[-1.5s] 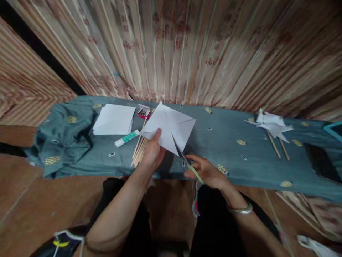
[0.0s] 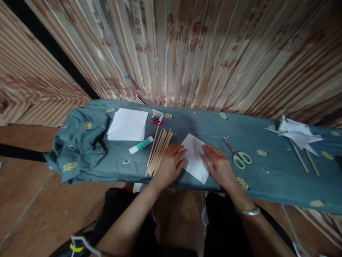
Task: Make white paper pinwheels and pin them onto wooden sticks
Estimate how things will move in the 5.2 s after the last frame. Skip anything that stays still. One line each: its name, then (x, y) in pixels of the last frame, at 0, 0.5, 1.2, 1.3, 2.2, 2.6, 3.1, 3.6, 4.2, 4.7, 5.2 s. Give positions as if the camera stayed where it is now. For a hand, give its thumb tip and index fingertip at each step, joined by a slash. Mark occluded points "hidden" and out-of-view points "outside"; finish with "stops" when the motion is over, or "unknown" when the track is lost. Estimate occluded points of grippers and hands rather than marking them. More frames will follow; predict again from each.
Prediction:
green and white glue stick: (143, 144) (143, 142) (218, 146) (218, 145) (208, 146) (204, 146) (204, 146) (202, 147) (200, 149) (201, 151) (202, 152)
white glue stick cap: (133, 150) (134, 147) (186, 164) hidden hidden hidden hidden hidden hidden hidden hidden
left hand: (183, 158)/(187, 150) (138, 148)/(138, 142) (193, 166)/(196, 161) (189, 165)/(195, 159) (192, 164)/(199, 159) stops
right hand: (203, 155)/(201, 147) (203, 149)/(200, 142) (214, 144)/(210, 148) (216, 143)/(212, 148) unknown

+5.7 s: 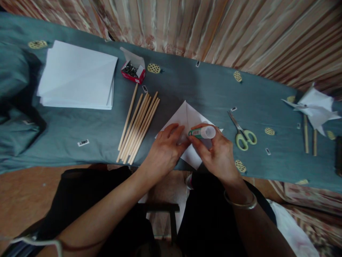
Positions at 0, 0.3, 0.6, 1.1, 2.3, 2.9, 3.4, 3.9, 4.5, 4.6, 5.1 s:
green and white glue stick: (202, 133) (203, 133) (205, 133) (208, 131) (205, 128) (217, 126) (212, 133) (200, 142) (187, 146) (174, 136) (115, 121)
white glue stick cap: hidden hidden hidden hidden hidden hidden (174, 140) (180, 146) hidden hidden hidden
left hand: (182, 147)/(190, 141) (182, 148)/(189, 142) (182, 147)/(190, 140) (184, 147)/(190, 140) (183, 147)/(190, 140) (182, 147)/(190, 141) (177, 148)/(182, 127) (176, 155)/(187, 132) (178, 153)/(182, 139) (164, 146)/(166, 131) (114, 129)/(106, 111)
right hand: (192, 138)/(193, 130) (193, 139)/(194, 130) (195, 138)/(196, 130) (196, 136)/(198, 128) (194, 133)/(195, 125) (211, 127)/(205, 125) (224, 128)/(208, 130) (204, 147)/(197, 139) (186, 153)/(185, 146) (193, 149)/(191, 141) (202, 166)/(197, 148)

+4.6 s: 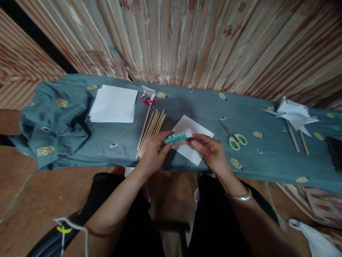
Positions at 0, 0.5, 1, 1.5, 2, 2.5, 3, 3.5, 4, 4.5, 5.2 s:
green and white glue stick: (178, 136) (137, 129) stops
left hand: (171, 143)/(172, 133) (136, 134)/(131, 123) (188, 160)/(191, 152) (188, 157)/(190, 153) (188, 154)/(190, 153) (188, 154)/(191, 153) (195, 161)/(200, 148) (195, 163)/(200, 146) stops
right hand: (191, 143)/(190, 139) (202, 163)/(197, 148) (200, 163)/(197, 150) (204, 157)/(200, 150) (204, 156)/(199, 151) (203, 146)/(197, 144) (200, 143)/(197, 144) (199, 143)/(197, 145) (198, 142)/(197, 145) (199, 143)/(196, 142) (199, 145)/(190, 140)

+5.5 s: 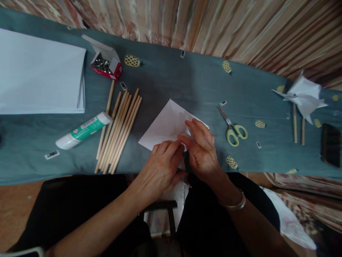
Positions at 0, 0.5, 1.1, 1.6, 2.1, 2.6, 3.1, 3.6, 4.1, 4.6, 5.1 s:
white paper square with diagonal slits: (175, 133) (177, 133) (178, 137) (183, 151) (184, 153) (187, 152) (186, 149) (186, 146) (185, 145) stops
left hand: (186, 170)/(186, 150) (187, 170)/(185, 149) (179, 169)/(177, 147) (162, 152)/(166, 132) (158, 149)/(161, 132) (164, 138)/(164, 116) (192, 179)/(196, 167) (189, 176)/(195, 161) (183, 174)/(187, 156) (184, 174)/(189, 153) (191, 179)/(195, 149)
right hand: (187, 144)/(177, 139) (199, 136)/(187, 122) (206, 133)/(201, 121) (208, 161)/(204, 146) (218, 170)/(206, 162) (215, 172)/(205, 166) (215, 166)/(206, 162) (206, 154)/(200, 152) (198, 148)/(193, 142) (198, 149)/(193, 144) (198, 148)/(193, 147)

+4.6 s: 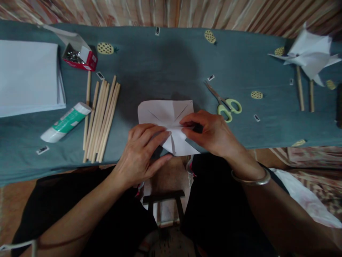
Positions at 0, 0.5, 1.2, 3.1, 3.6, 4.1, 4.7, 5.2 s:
white paper square with diagonal slits: (169, 127) (170, 125) (168, 123) (166, 122) (162, 116) (166, 125) (165, 123) (165, 122)
left hand: (170, 156)/(173, 134) (178, 160)/(179, 129) (181, 158)/(177, 123) (145, 120)/(141, 90) (142, 101)/(151, 70) (156, 95)/(167, 83) (153, 135)/(165, 134) (155, 137)/(166, 136)
right hand: (185, 129)/(180, 126) (185, 129)/(179, 128) (180, 137)/(171, 136) (202, 111)/(195, 93) (190, 114)/(187, 101) (198, 135)/(186, 122) (182, 149)/(174, 147) (175, 133)/(170, 120)

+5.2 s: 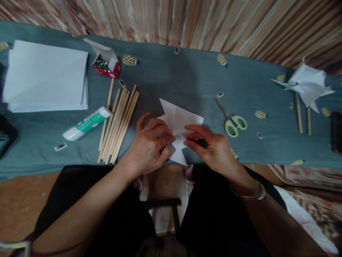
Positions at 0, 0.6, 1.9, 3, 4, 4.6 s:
left hand: (168, 144)/(178, 144) (169, 144)/(178, 144) (173, 145)/(179, 143) (167, 147)/(169, 141) (157, 123)/(166, 107) (184, 155)/(184, 155)
right hand: (187, 142)/(183, 129) (184, 136)/(181, 124) (181, 139)/(173, 135) (192, 133)/(179, 126) (206, 148)/(198, 139) (207, 150)/(193, 135)

